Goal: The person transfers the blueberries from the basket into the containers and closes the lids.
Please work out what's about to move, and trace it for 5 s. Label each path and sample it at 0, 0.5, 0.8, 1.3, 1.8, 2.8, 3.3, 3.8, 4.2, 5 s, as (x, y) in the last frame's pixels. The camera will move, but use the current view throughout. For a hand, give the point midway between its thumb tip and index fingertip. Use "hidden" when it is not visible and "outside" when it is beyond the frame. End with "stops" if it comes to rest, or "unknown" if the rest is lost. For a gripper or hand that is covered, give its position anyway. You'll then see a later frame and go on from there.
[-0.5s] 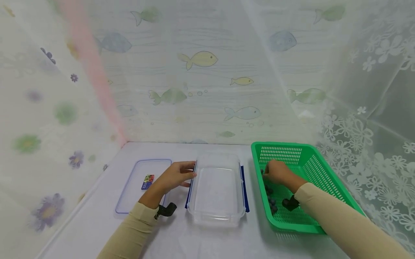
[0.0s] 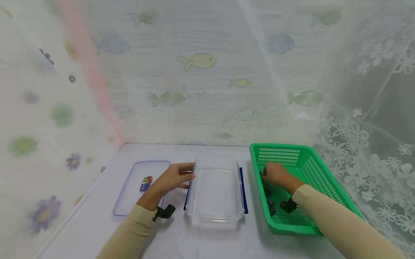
blueberry: hidden (261, 175) (261, 172) (258, 162) (248, 160) (233, 168) (230, 170) (199, 225) stops
right hand: (262, 179) (263, 177) (261, 173) (257, 162) (247, 161) (233, 168) (231, 169) (230, 170) (233, 169) (247, 163)

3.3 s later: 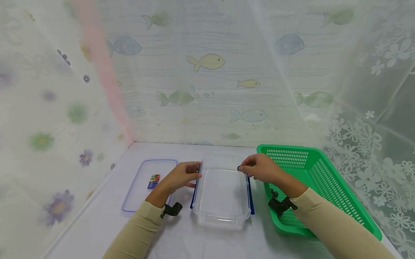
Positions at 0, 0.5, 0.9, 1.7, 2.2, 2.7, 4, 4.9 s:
blueberry: (239, 168) (208, 221) stops
blueberry: (268, 174) (268, 174) (268, 174) (268, 174) (268, 174) (268, 174) (269, 173) (267, 159)
right hand: (238, 169) (237, 170) (240, 169) (254, 164) (263, 162) (268, 167) (267, 173) (265, 156)

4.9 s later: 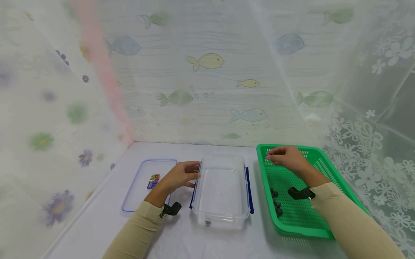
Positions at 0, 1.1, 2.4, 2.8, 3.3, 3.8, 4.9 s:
blueberry: (267, 159) (244, 164) (240, 172) (207, 186) stops
right hand: (265, 156) (244, 165) (240, 170) (241, 170) (240, 170) (244, 168) (267, 170)

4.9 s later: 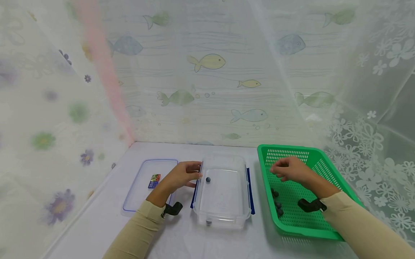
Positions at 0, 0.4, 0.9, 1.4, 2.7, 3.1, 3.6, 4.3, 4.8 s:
blueberry: (276, 194) (276, 194) (276, 194) (276, 194) (276, 193) (278, 191) (277, 185) (274, 178) (270, 174)
right hand: (268, 170) (273, 179) (274, 188) (271, 190) (271, 189) (271, 186) (273, 183) (269, 178) (266, 173)

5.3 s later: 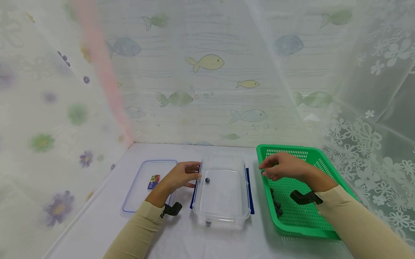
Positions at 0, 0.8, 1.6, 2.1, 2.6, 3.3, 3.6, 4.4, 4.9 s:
blueberry: (263, 173) (246, 173) (225, 196) stops
right hand: (259, 171) (243, 174) (237, 176) (241, 176) (252, 175) (265, 176) (267, 178) (271, 186) (271, 191)

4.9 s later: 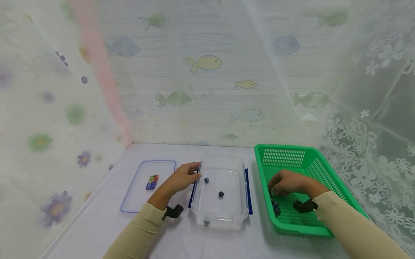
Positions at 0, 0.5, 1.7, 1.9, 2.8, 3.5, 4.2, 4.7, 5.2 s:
blueberry: (271, 192) (271, 193) (270, 179) (269, 177) (265, 172) (252, 168) (242, 168) stops
right hand: (269, 190) (268, 191) (267, 179) (266, 178) (262, 172) (251, 169) (240, 169) stops

